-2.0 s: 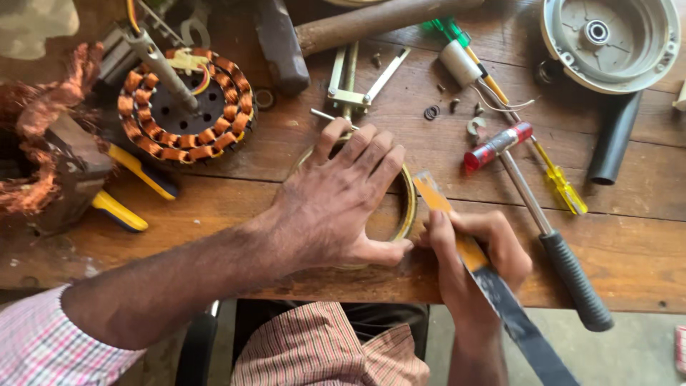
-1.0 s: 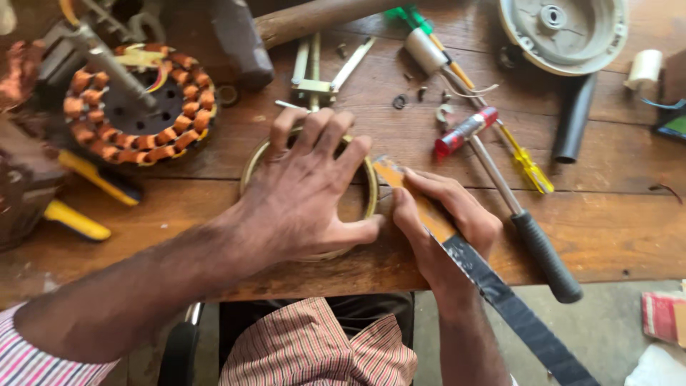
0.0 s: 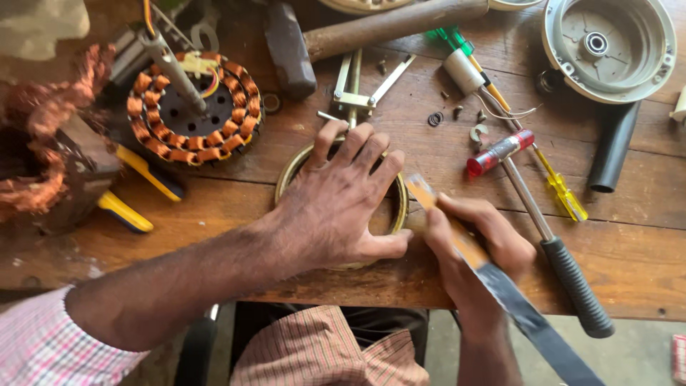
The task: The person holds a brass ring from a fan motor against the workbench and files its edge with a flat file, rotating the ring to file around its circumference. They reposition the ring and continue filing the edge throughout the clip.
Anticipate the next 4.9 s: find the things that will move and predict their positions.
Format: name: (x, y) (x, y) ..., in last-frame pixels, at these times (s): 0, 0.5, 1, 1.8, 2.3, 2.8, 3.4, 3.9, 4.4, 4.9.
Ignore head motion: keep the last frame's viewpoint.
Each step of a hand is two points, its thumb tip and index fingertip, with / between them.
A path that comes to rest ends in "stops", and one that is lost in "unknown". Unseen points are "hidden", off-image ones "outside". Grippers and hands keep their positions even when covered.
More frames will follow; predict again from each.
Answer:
orange and black flat file blade: (490, 279) (487, 281) (479, 284) (465, 288) (464, 289) (488, 293) (489, 295) (500, 292) (481, 286) (477, 284)
metal bearing puller: (354, 96) (354, 96) (354, 96) (354, 96) (354, 96) (354, 96) (368, 96) (381, 92) stops
left hand: (405, 244)/(391, 153) (402, 245)/(394, 154) (403, 253)/(402, 150) (403, 248)/(401, 147) (400, 247)/(399, 149) (400, 261)/(408, 162) (387, 259)/(420, 163) (402, 230)/(402, 153) (398, 243)/(395, 154) (399, 245)/(394, 155)
right hand: (433, 207)/(446, 193) (427, 204)/(441, 191) (419, 205)/(436, 190) (410, 213)/(431, 194) (411, 211)/(428, 196) (433, 210)/(446, 198) (441, 208)/(455, 198) (456, 214)/(465, 203) (428, 219)/(436, 209) (427, 228)/(435, 214)

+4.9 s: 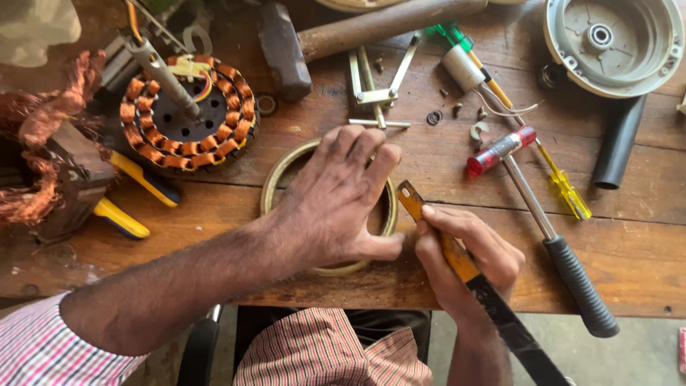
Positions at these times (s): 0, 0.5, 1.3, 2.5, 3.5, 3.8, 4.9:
brass ring: (329, 206) (330, 205) (330, 203) (331, 202) (334, 199) (341, 207) (329, 226)
orange and black flat file blade: (478, 284) (470, 279) (471, 279) (473, 295) (470, 275) (459, 292) (496, 301)
left hand: (398, 245)/(392, 154) (397, 243)/(393, 152) (396, 241)/(393, 153) (400, 244)/(390, 149) (390, 256)/(378, 142) (392, 265)/(384, 148) (371, 300)/(390, 182)
right hand: (427, 228)/(434, 213) (426, 232)/(430, 211) (424, 222)/(430, 208) (423, 235)/(429, 224) (416, 211)/(423, 198) (421, 239)/(428, 228) (465, 269)/(476, 258)

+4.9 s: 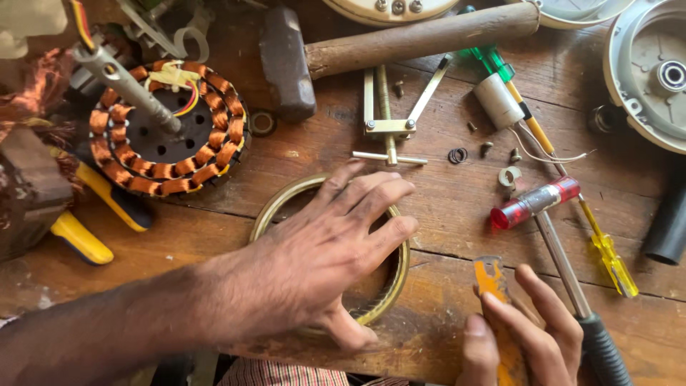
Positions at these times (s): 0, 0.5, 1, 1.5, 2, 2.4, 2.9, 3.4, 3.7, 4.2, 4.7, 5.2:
brass ring: (330, 254) (337, 229) (344, 233) stops
orange and black flat file blade: (512, 365) (475, 375) (471, 370) (467, 370) (465, 366) (463, 378) (465, 375) (469, 375) (475, 359) (486, 351) (490, 339) (490, 354)
left hand: (368, 343)/(404, 214) (404, 303)/(396, 173) (406, 311)/(404, 176) (403, 312)/(403, 178) (402, 311)/(403, 179) (402, 312)/(403, 179) (403, 305)/(404, 176) (405, 304)/(403, 177) (407, 304)/(404, 178) (407, 299)/(403, 177) (405, 312)/(412, 185) (406, 311)/(407, 183)
right hand: (480, 319)/(494, 310) (426, 287)/(445, 272) (424, 279)/(445, 267) (424, 281)/(439, 274) (424, 279)/(438, 272) (423, 279)/(438, 273) (425, 277)/(437, 271) (424, 277)/(438, 269) (427, 276)/(439, 266) (432, 276)/(441, 258) (438, 265)/(453, 237) (443, 281)/(443, 257)

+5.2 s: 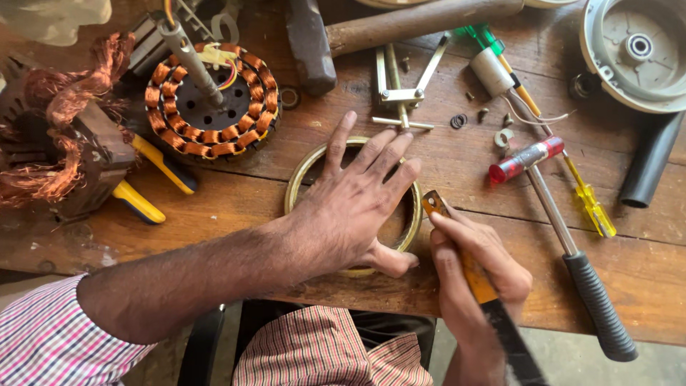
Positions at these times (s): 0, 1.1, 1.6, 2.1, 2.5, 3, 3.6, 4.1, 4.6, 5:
orange and black flat file blade: (488, 300) (492, 306) (493, 309) (489, 314) (489, 309) (492, 318) (483, 315) (465, 313) (472, 317) (489, 310)
left hand: (410, 274)/(407, 158) (410, 271)/(406, 157) (409, 273)/(407, 156) (406, 271)/(406, 157) (407, 270)/(406, 157) (405, 273)/(406, 159) (395, 275)/(404, 160) stops
right hand: (443, 243)/(443, 220) (445, 247)/(442, 230) (446, 248)/(441, 231) (447, 248)/(443, 233) (444, 246)/(441, 229) (444, 250)/(440, 235) (434, 245)/(434, 230) stops

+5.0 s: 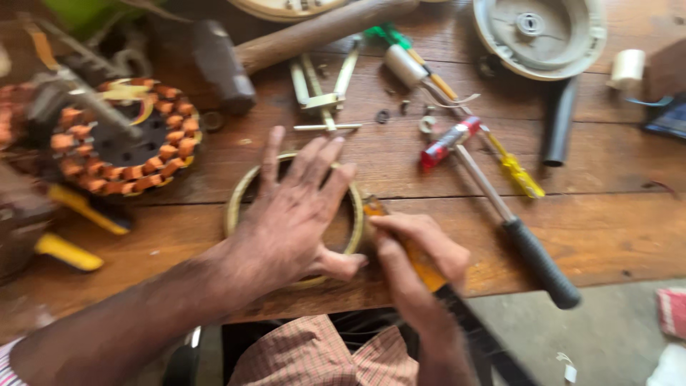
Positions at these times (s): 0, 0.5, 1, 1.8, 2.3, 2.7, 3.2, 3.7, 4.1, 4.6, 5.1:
orange and black flat file blade: (443, 289) (436, 286) (428, 301) (445, 291) (437, 297) (435, 291) (435, 301) (429, 294) (432, 301) stops

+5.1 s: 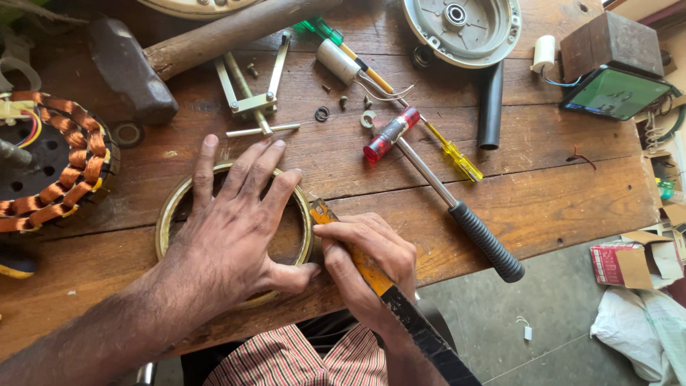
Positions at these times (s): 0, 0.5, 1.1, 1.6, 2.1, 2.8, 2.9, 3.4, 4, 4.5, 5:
orange and black flat file blade: (391, 293) (391, 294) (395, 290) (400, 290) (407, 281) (406, 285) (404, 281) (403, 275) (409, 291) stops
right hand: (331, 243)/(324, 225) (329, 244)/(322, 226) (330, 232)/(331, 200) (330, 234)/(332, 203) (340, 230)/(350, 203) (339, 227)/(342, 209) (339, 227)/(342, 209) (339, 224)/(342, 205) (337, 227)/(342, 209) (334, 229)/(339, 211) (334, 228)/(336, 211)

